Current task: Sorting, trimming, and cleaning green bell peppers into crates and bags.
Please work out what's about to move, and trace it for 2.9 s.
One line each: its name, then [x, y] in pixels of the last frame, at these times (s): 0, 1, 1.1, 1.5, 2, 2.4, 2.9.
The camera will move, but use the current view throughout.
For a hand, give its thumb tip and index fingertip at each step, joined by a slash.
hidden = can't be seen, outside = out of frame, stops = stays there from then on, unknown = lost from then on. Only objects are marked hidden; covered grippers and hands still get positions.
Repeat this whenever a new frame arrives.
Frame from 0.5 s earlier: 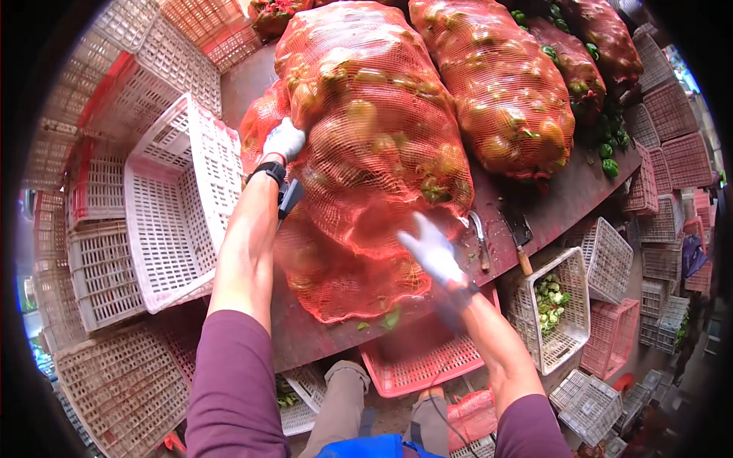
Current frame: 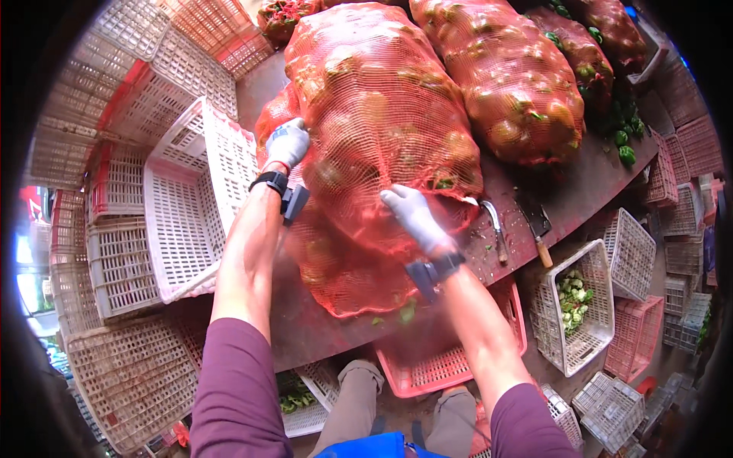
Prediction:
red mesh sack of peppers: [380, 124] [382, 150] [404, 184] stops
green bell pepper: hidden [436, 250] [436, 250] [459, 256] [448, 243] [453, 271] [425, 346]
green bell pepper: hidden [452, 214] [452, 214] [486, 249] [487, 246] stops
small curved knife: [497, 230] [497, 230] [497, 230] [502, 242] [507, 256] [511, 268] [464, 348]
left hand: [304, 131]/[304, 131] [300, 182]/[300, 179] [366, 233]/[359, 217] [459, 271]/[460, 244] [464, 255]/[454, 234] [458, 277]/[437, 251] [395, 345]/[414, 330]
right hand: [382, 197]/[384, 201] [383, 257]/[404, 223] [424, 305]/[436, 280] [484, 268]/[495, 241] [520, 253]/[518, 240] [520, 284]/[510, 266] [470, 368]/[463, 354]

